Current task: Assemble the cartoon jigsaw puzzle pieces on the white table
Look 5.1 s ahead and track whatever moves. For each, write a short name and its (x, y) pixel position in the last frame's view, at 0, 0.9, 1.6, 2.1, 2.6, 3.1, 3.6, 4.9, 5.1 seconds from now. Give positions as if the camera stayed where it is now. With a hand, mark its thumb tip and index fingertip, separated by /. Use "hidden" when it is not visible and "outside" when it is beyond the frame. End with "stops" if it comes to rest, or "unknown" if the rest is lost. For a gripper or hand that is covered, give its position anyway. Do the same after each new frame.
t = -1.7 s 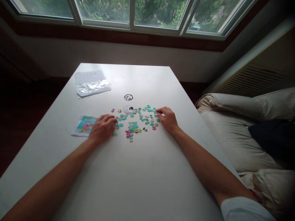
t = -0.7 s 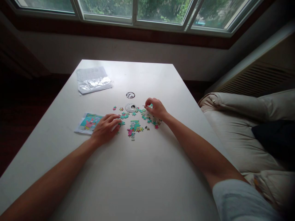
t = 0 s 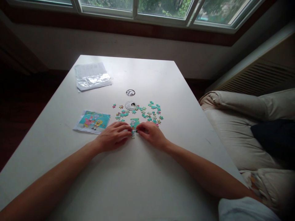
yellow and teal jigsaw piece: (149, 114) (149, 114) (149, 114) (149, 114) (149, 114) (150, 116) (148, 116) (138, 129) (138, 129)
right hand: (139, 131)/(137, 131) (139, 134)/(137, 133) (142, 138)/(141, 139) (141, 140)/(142, 141) (148, 122)/(149, 125) (148, 116)/(148, 116) (148, 117)/(148, 116) (138, 129)/(138, 130) (138, 130)/(138, 131)

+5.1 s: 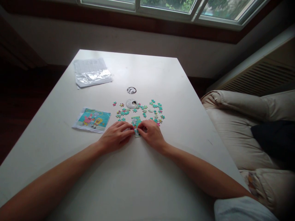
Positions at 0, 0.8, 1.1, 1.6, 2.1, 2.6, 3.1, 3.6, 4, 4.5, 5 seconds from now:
right hand: (138, 129)/(139, 130) (141, 132)/(138, 132) (142, 134)/(138, 133) (142, 134)/(139, 135) (143, 137)/(140, 136) (156, 113)/(154, 113) (155, 112)/(155, 111) (156, 111)/(156, 111) (152, 122)/(151, 122) (150, 125)/(148, 128) (150, 120)/(150, 122)

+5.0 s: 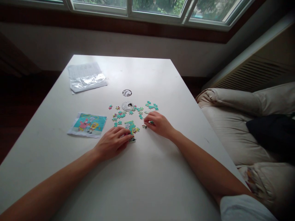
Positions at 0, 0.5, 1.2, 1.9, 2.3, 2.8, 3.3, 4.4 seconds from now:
right hand: (146, 122)/(146, 124) (160, 109)/(158, 110) (157, 115)/(157, 114) (157, 114)/(157, 113) (157, 113)/(155, 111) (161, 119)/(159, 117) (160, 119)/(159, 117) (159, 122)/(158, 121)

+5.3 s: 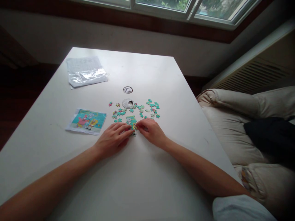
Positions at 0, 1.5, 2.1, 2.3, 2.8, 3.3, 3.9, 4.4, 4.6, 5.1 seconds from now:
left hand: (127, 138)/(134, 132) (127, 139)/(135, 133) (125, 131)/(128, 131) (125, 132)/(129, 131) (125, 133)/(131, 130) (125, 134)/(130, 130) (125, 133)/(131, 130) (125, 134)/(131, 130) (125, 134)/(131, 130) (126, 136)/(132, 133)
right hand: (139, 128)/(137, 128) (137, 132)/(135, 129) (138, 134)/(137, 132) (138, 132)/(137, 132) (136, 138)/(132, 138) (135, 138)/(132, 137) (135, 136)/(133, 136) (135, 137)/(134, 137) (136, 137)/(134, 137) (137, 136)/(133, 135)

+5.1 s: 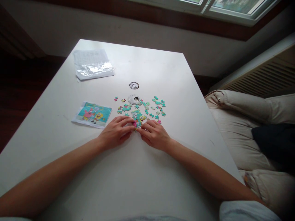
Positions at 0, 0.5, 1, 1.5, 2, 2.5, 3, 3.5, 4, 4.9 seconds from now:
multicolored jigsaw piece: hidden hidden hidden hidden hidden hidden hidden (118, 109) (119, 112) (141, 119)
left hand: (131, 132)/(137, 129) (131, 133)/(138, 130) (131, 135)/(138, 131) (131, 136)/(138, 130) (127, 124)/(131, 119) (121, 106)/(121, 106) (117, 109)/(118, 109) (119, 109)/(120, 111) (117, 113)/(118, 112) (143, 117)/(140, 116)
right hand: (142, 133)/(137, 131) (145, 131)/(141, 129) (144, 133)/(140, 131) (143, 134)/(139, 131) (143, 133)/(139, 131) (148, 125)/(144, 125) (147, 126)/(144, 126) (147, 126)/(143, 126) (148, 126)/(143, 126) (144, 125)/(143, 125)

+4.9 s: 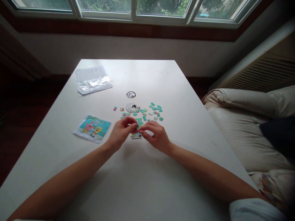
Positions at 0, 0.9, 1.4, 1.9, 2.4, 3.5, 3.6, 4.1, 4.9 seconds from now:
multicolored jigsaw piece: (138, 126) (142, 128) (127, 125) (126, 134) (125, 135) hidden hidden hidden hidden
pink jigsaw piece: hidden hidden hidden hidden hidden (158, 126) (158, 126) (155, 126) (136, 130)
left hand: (139, 124)/(136, 123) (144, 130)/(142, 128) (127, 126)/(127, 125) (124, 135)/(126, 134) (122, 132)/(123, 132) (126, 140)/(132, 138) (127, 142)/(133, 139) (128, 143)/(136, 137) (134, 129)/(135, 127)
right hand: (141, 132)/(140, 132) (143, 127)/(144, 130) (146, 127)/(146, 130) (144, 130)/(143, 132) (148, 125)/(148, 127) (159, 128)/(160, 126) (159, 128)/(160, 126) (155, 129)/(157, 130) (138, 129)/(139, 128)

